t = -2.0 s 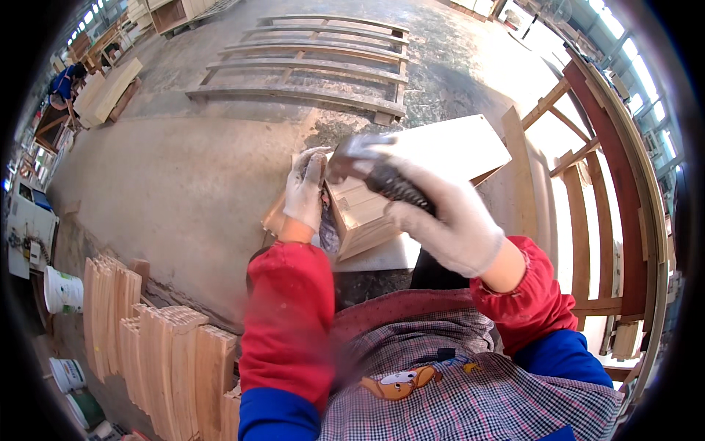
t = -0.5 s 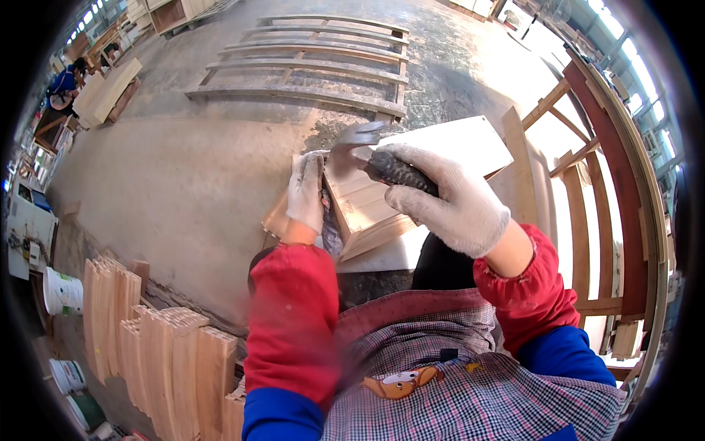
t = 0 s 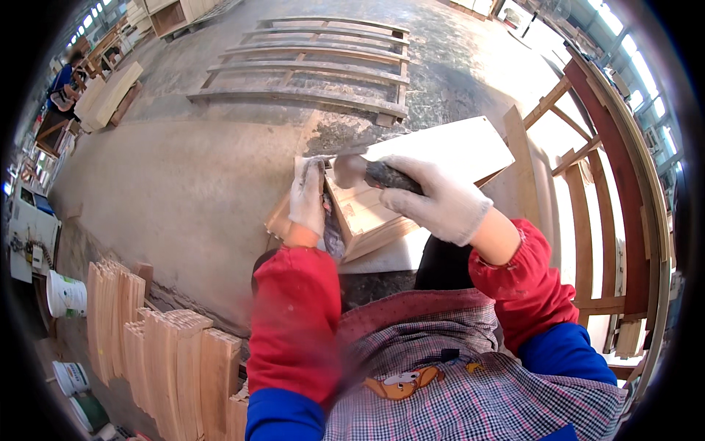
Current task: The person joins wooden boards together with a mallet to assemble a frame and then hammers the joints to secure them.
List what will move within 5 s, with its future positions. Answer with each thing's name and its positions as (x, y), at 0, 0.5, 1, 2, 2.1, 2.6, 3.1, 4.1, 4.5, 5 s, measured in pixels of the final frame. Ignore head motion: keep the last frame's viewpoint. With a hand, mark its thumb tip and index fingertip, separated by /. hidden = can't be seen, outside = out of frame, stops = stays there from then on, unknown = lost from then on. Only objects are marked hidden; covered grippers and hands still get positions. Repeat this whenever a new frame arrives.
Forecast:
claw hammer with black grip: (377, 174) (412, 215) (397, 250) (391, 251) (389, 250) (381, 242) (391, 244) (425, 254) (518, 208) (525, 148)
wooden box frame: (424, 171) (420, 179) (419, 180) (419, 179) (418, 178) (420, 175) (426, 177) (435, 182) (459, 175) (466, 175)
blue patterned rag: (332, 228) (329, 217) (311, 200) (293, 170) (289, 171) (301, 195) (293, 180) (282, 183) (278, 152) (313, 182)
left hand: (310, 163)/(324, 161) (313, 175)/(312, 159) (337, 200)/(299, 172) (309, 164)/(303, 161) (305, 163)/(299, 160) (330, 199)/(303, 180) (313, 182)/(298, 168) (305, 187)/(285, 161) (302, 151)/(292, 135) (371, 164)/(373, 142)
right hand: (389, 199)/(381, 176) (424, 245)/(416, 206) (391, 236)/(385, 251) (385, 243)/(378, 253) (384, 242)/(377, 254) (368, 219)/(364, 232) (380, 229)/(375, 242) (436, 266)/(420, 268) (523, 233)/(516, 206) (530, 168)/(531, 149)

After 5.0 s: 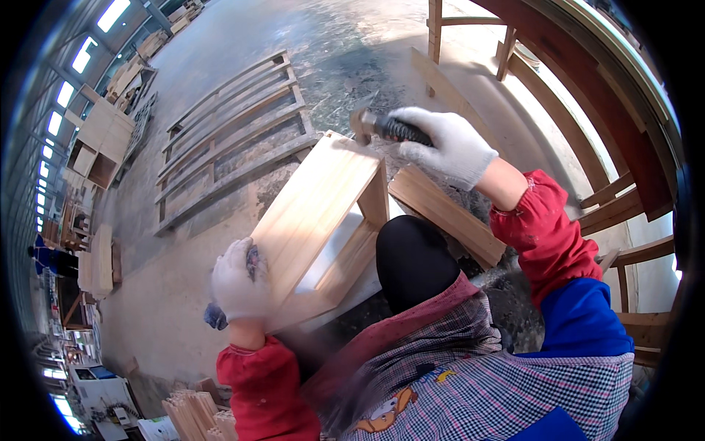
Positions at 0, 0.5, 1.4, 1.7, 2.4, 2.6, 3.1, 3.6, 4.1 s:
claw hammer with black grip: (386, 128) (404, 123) (299, 232) (345, 193) (415, 150) (395, 152) (379, 166) (403, 180) (368, 173)
wooden box frame: (322, 226) (281, 246) (226, 306) (237, 304) (302, 208) (292, 228) (255, 284) (289, 242) (297, 239)
blue patterned rag: (220, 309) (211, 310) (343, 306) (303, 295) (308, 285) (317, 295) (233, 263) (264, 230) (256, 235)
left hand: (257, 259)/(246, 242) (256, 258)/(246, 248) (329, 269)/(311, 259) (268, 261)/(282, 261) (270, 289)/(283, 275) (275, 296)/(285, 282) (235, 244)/(235, 229) (278, 221)/(253, 211) (267, 228)/(245, 213)
right hand: (404, 147)/(397, 119) (392, 121)/(387, 112) (302, 254)/(291, 233) (343, 198)/(342, 184) (404, 148)/(410, 144) (387, 158)/(390, 152) (372, 173)/(371, 166) (397, 197)/(397, 177) (389, 187)/(375, 149)

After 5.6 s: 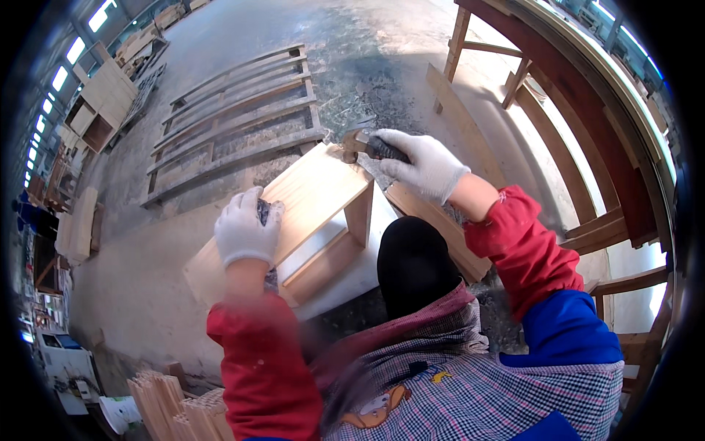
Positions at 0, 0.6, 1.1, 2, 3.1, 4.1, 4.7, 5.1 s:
claw hammer with black grip: (374, 147) (373, 149) (366, 121) (360, 128) (367, 225) (371, 138) (296, 221) (188, 272)
wooden box frame: (300, 223) (300, 222) (300, 223) (300, 224) (298, 221) (281, 230) (284, 245) (284, 242)
blue patterned rag: (263, 212) (262, 212) (262, 214) (262, 216) (261, 211) (189, 282) (216, 291) (226, 294)
left hand: (276, 207)/(258, 191) (274, 207)/(257, 192) (274, 208)/(256, 194) (273, 209)/(256, 195) (272, 203)/(256, 187) (199, 279)/(185, 264) (194, 273)/(198, 259) (201, 268)/(202, 256)
right hand: (378, 163)/(373, 136) (381, 168)/(374, 140) (372, 142)/(369, 113) (366, 146)/(358, 116) (357, 231)/(355, 235) (381, 152)/(376, 126) (309, 245)/(293, 209) (204, 291)/(187, 256)

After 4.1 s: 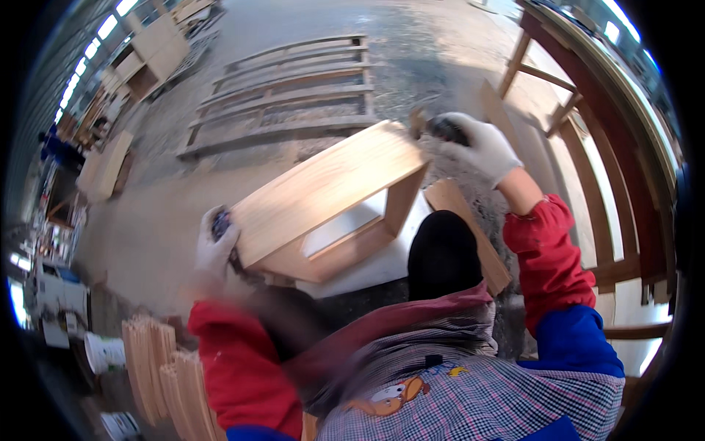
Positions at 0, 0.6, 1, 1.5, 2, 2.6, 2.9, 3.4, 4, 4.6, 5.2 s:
claw hammer with black grip: (438, 128) (359, 185) (239, 209) (235, 202) (239, 204) (239, 214) (236, 217) (243, 226) (258, 240) (277, 254) (390, 184)
wooden box frame: (328, 198) (340, 207) (352, 199) (348, 201) (345, 201) (343, 204) (343, 205) (341, 207) (344, 201) (337, 199) (332, 204)
blue patterned rag: (224, 228) (232, 253) (239, 259) (236, 258) (233, 265) (238, 261) (237, 263) (237, 266) (241, 262) (235, 261) (192, 399)
left hand: (235, 227)/(223, 211) (232, 220)/(239, 208) (242, 216)/(245, 206) (237, 217)/(244, 203) (236, 220)/(242, 209) (238, 219)/(245, 208) (235, 221)/(242, 209) (236, 221)/(242, 209) (235, 217)/(245, 205) (230, 216)/(238, 204) (172, 383)/(170, 385)
right hand: (445, 143)/(445, 119) (367, 210)/(359, 173) (252, 232)/(242, 194) (246, 219)/(244, 192) (250, 221)/(246, 195) (258, 235)/(246, 200) (254, 238)/(250, 209) (260, 240)/(251, 211) (275, 258)/(263, 226) (300, 271)/(280, 237) (396, 199)/(393, 177)

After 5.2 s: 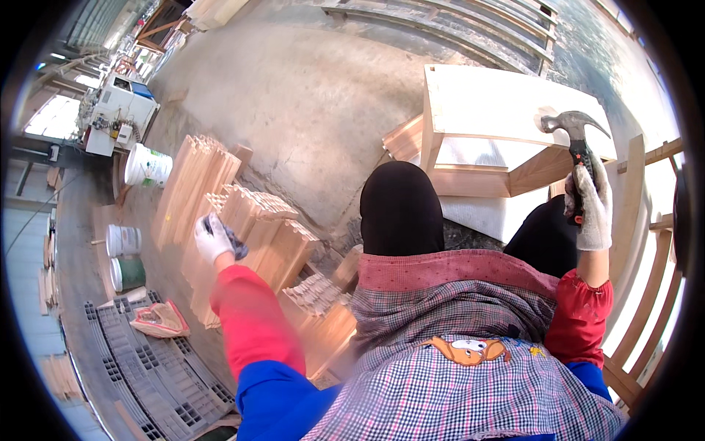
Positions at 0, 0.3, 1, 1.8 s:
claw hammer with black grip: (578, 152) (573, 152) (562, 155) (498, 96)
left hand: (215, 215)/(209, 216) (263, 175)/(230, 161) (410, 73)/(405, 53) (417, 71)/(434, 74)
right hand: (581, 168)/(579, 148) (573, 172)/(574, 151) (561, 171)/(557, 152) (503, 140)/(509, 92)

